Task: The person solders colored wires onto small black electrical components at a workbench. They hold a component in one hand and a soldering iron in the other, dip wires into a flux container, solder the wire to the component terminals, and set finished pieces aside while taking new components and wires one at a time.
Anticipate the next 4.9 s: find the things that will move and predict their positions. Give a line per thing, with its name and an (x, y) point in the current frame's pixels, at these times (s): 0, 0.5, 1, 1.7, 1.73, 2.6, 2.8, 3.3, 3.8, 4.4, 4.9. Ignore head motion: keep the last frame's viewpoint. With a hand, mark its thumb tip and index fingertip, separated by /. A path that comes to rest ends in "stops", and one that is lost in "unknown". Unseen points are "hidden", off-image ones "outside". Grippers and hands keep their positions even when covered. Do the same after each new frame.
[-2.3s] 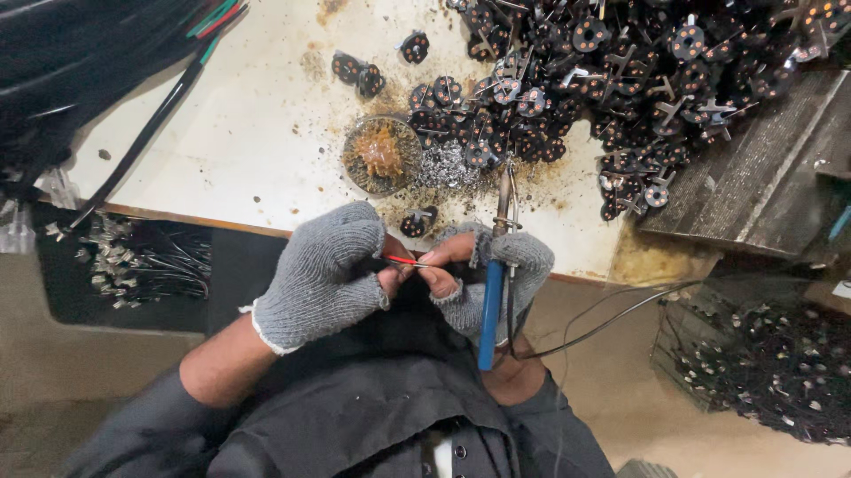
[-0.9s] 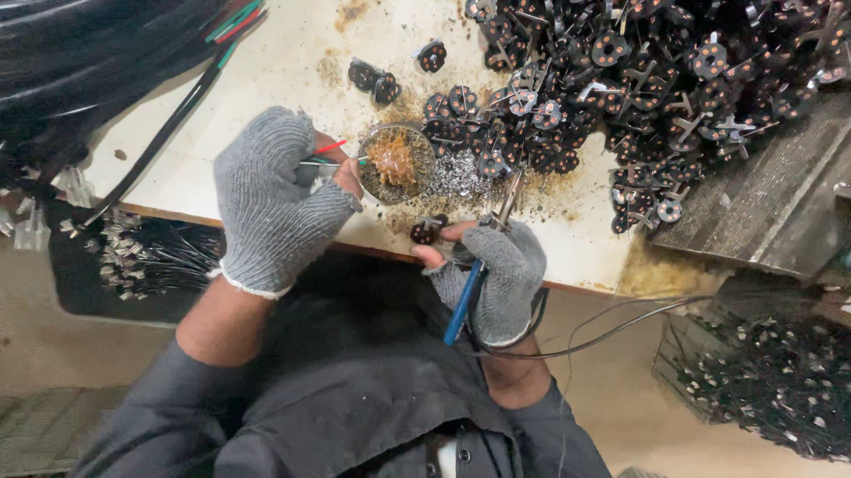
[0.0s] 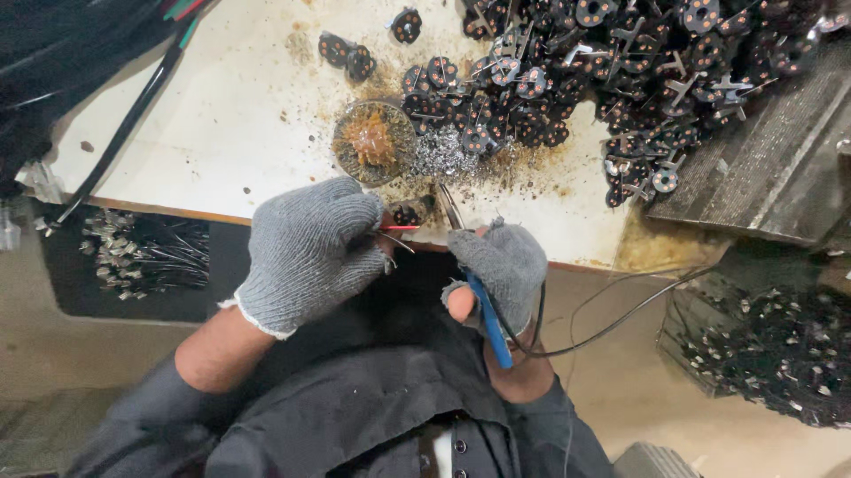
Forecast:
blue-handled soldering iron: (473, 276) (470, 296) (468, 296) (457, 299) (456, 300) (453, 298) (453, 296) (446, 297) (462, 299) (461, 289) (476, 247)
right hand: (441, 303)/(456, 240) (440, 287)/(444, 261) (441, 286)/(442, 263) (431, 288)/(429, 266) (431, 289)/(429, 266) (428, 293)/(429, 269) (421, 299)/(423, 275) (418, 293)/(424, 274) (432, 288)/(437, 262) (431, 279)/(444, 257) (436, 240)/(448, 217)

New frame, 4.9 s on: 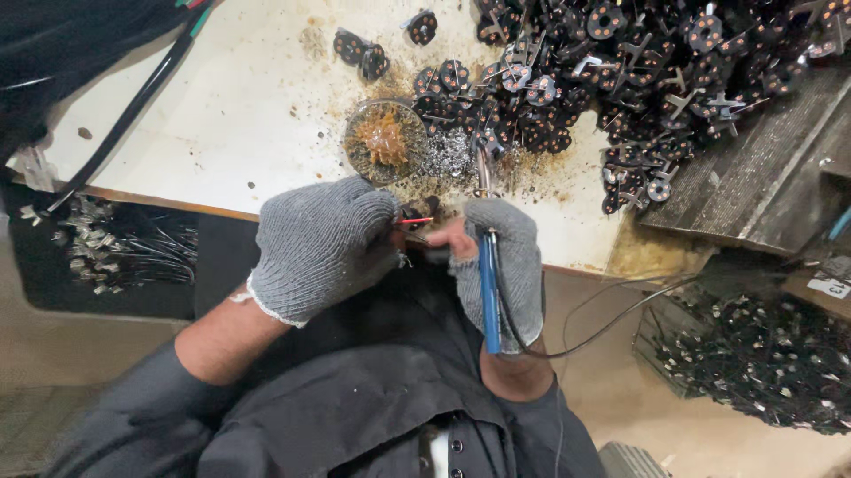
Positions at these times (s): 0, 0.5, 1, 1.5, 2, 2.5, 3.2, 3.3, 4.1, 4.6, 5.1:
blue-handled soldering iron: (487, 250) (490, 241) (493, 245) (496, 250) (501, 256) (502, 256) (511, 232) (509, 233) (494, 268) (483, 302) (456, 277)
black cable with red and green wires: (404, 223) (404, 222) (403, 228) (408, 238) (405, 246) (371, 250) (315, 113) (318, 117) (317, 268) (377, 304) (374, 250)
round black terminal component: (414, 212) (414, 212) (414, 212) (419, 210) (417, 211) (386, 213) (331, 62) (333, 67) (353, 222) (409, 264) (394, 241)
left hand: (396, 241)/(377, 228) (398, 236)/(379, 226) (403, 256)/(395, 225) (403, 258)/(392, 236) (408, 266)/(396, 246) (379, 254)/(354, 256) (348, 131)/(328, 123) (350, 133)/(327, 126) (344, 297)/(319, 277) (390, 340)/(371, 323) (377, 272)/(360, 255)
right hand: (448, 242)/(459, 220) (421, 237)/(457, 214) (418, 239)/(467, 221) (423, 249)/(493, 232) (432, 260)/(500, 240) (430, 260)/(474, 237) (439, 236)/(512, 208) (438, 236)/(510, 207) (413, 270)/(475, 251) (407, 283)/(440, 271) (402, 262)/(418, 244)

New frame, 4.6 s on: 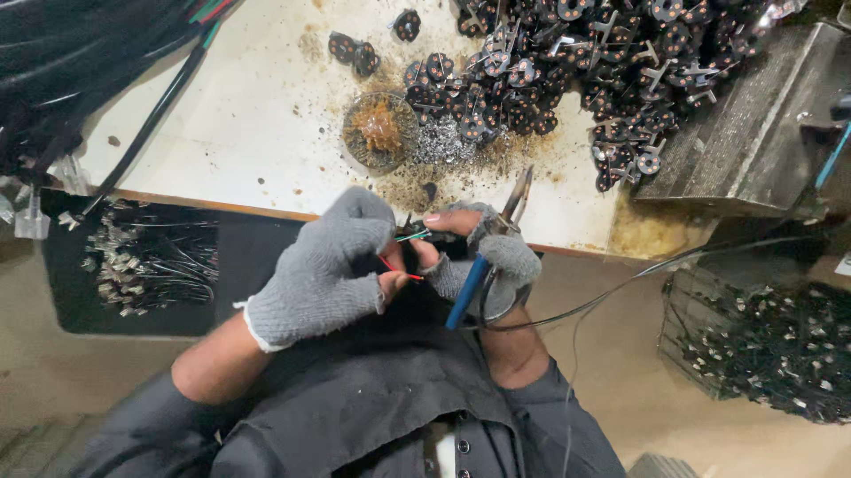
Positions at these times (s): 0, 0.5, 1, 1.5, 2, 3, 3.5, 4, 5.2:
blue-handled soldering iron: (487, 252) (459, 232) (455, 220) (454, 220) (450, 226) (448, 257) stops
black cable with red and green wires: (387, 256) (382, 214) (390, 202) (395, 199) (395, 204) (386, 194) stops
round black terminal component: (416, 230) (402, 211) (401, 199) (401, 200) (401, 204) (398, 190) stops
left hand: (400, 288)/(382, 275) (386, 236)/(369, 218) (393, 217)/(374, 205) (392, 216)/(376, 207) (393, 218)/(377, 208) (390, 216)/(381, 190) (386, 222)/(378, 194) (386, 216)/(375, 194) (388, 210)/(375, 191)
right hand: (414, 241)/(444, 225) (408, 220)/(422, 202) (403, 218)/(418, 196) (405, 219)/(410, 188) (401, 222)/(408, 195) (415, 253)/(423, 233) (423, 250)/(433, 233) (427, 252)/(433, 238) (425, 242)/(430, 227)

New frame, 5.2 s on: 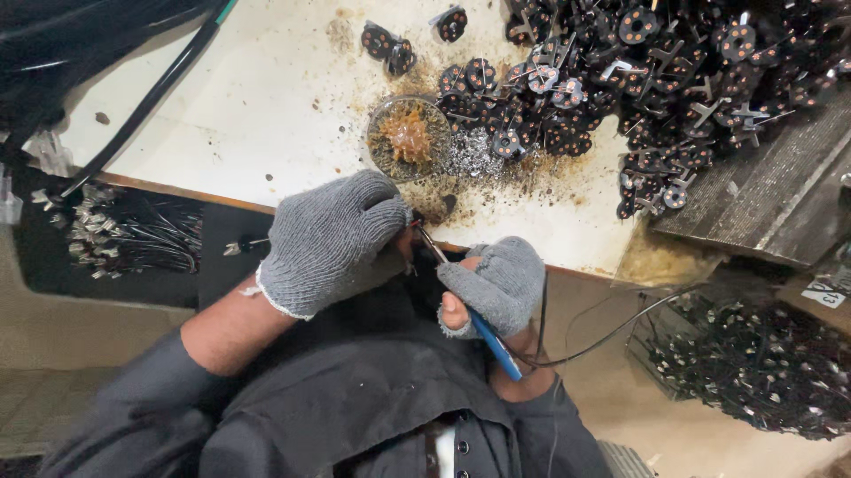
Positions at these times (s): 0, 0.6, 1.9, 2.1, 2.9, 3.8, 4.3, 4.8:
blue-handled soldering iron: (467, 303) (476, 303) (492, 271) (484, 271) (485, 250) (540, 258) (532, 261) (586, 213)
right hand: (442, 284)/(449, 267) (450, 290)/(457, 274) (447, 258)/(460, 270) (450, 254)/(461, 258) (430, 237)/(442, 219) (469, 242)/(530, 230) (467, 247)/(525, 236) (526, 179)/(606, 163)

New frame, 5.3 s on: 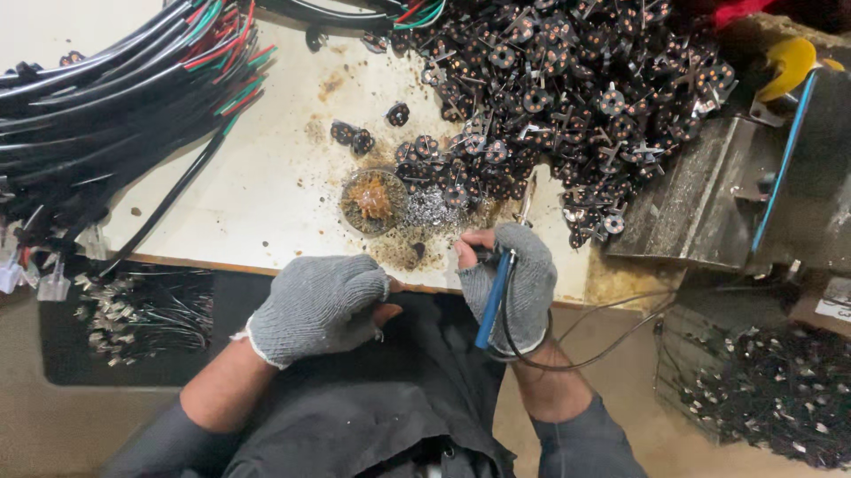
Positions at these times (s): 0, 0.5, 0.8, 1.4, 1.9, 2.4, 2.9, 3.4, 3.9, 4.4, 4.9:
blue-handled soldering iron: (508, 260) (522, 237) (520, 270) (469, 292) (470, 298) (474, 293) (470, 294) (463, 302) (486, 279) (456, 278) (447, 273)
round black terminal component: hidden (476, 212) (456, 246) (404, 287) (409, 289) (412, 281) (404, 285) (391, 284) (408, 265) (408, 261) (410, 257)
black cable with red and green wires: (174, 195) (174, 195) (174, 195) (174, 195) (174, 195) (174, 195) (174, 195) (174, 195) (174, 195) (174, 195) (200, 173)
left hand: (391, 316)/(386, 297) (400, 320)/(390, 298) (391, 305)/(398, 277) (391, 301)/(377, 288) (391, 303)/(389, 281) (396, 296)/(389, 277) (389, 308)/(388, 289) (376, 298)/(376, 282) (390, 288)/(400, 260) (379, 291)/(366, 287) (204, 176)/(191, 170)
right hand: (463, 242)/(483, 238) (475, 215)/(529, 200) (458, 252)/(517, 238) (407, 297)/(451, 270) (410, 299)/(456, 278) (412, 289)/(439, 269) (414, 287)/(422, 281) (416, 296)/(414, 278) (437, 261)/(482, 255) (399, 274)/(424, 263) (396, 265)/(422, 253)

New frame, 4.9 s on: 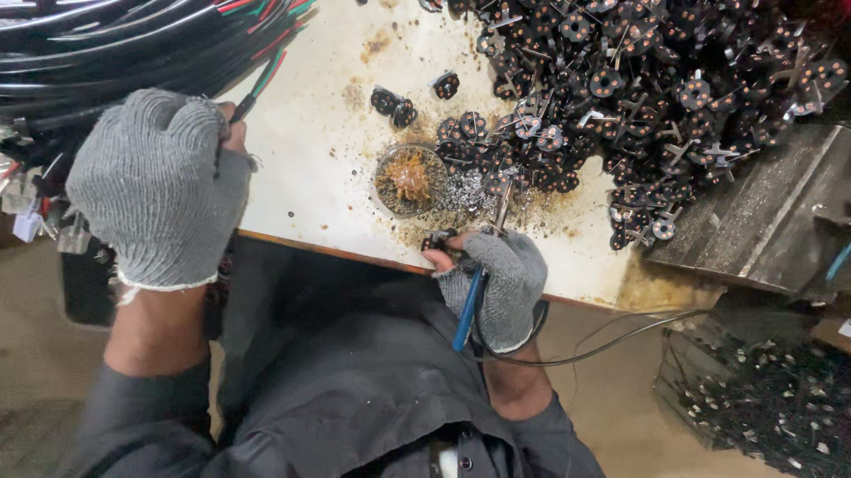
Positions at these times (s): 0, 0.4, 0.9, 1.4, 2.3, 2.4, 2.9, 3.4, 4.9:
blue-handled soldering iron: (481, 270) (499, 292) (502, 294) (521, 288) (520, 296) (522, 298) (521, 293) (520, 293) (493, 276)
black cable with red and green wires: (223, 133) (344, 286) (413, 293) (421, 289) (423, 286) (423, 288) (410, 289) (416, 284) (349, 186)
left hand: (229, 140)/(216, 132) (348, 295)/(334, 278) (414, 322)/(408, 285) (431, 302)/(427, 286) (428, 305)/(423, 290) (429, 305)/(425, 291) (433, 304)/(434, 282) (428, 299)/(426, 287) (376, 191)/(359, 190)
right hand: (426, 255)/(457, 245) (418, 290)/(456, 276) (443, 296)/(493, 271) (451, 293)/(501, 267) (457, 311)/(496, 281) (450, 291)/(468, 279) (451, 291)/(461, 284) (450, 289)/(461, 281) (444, 255)/(465, 256)

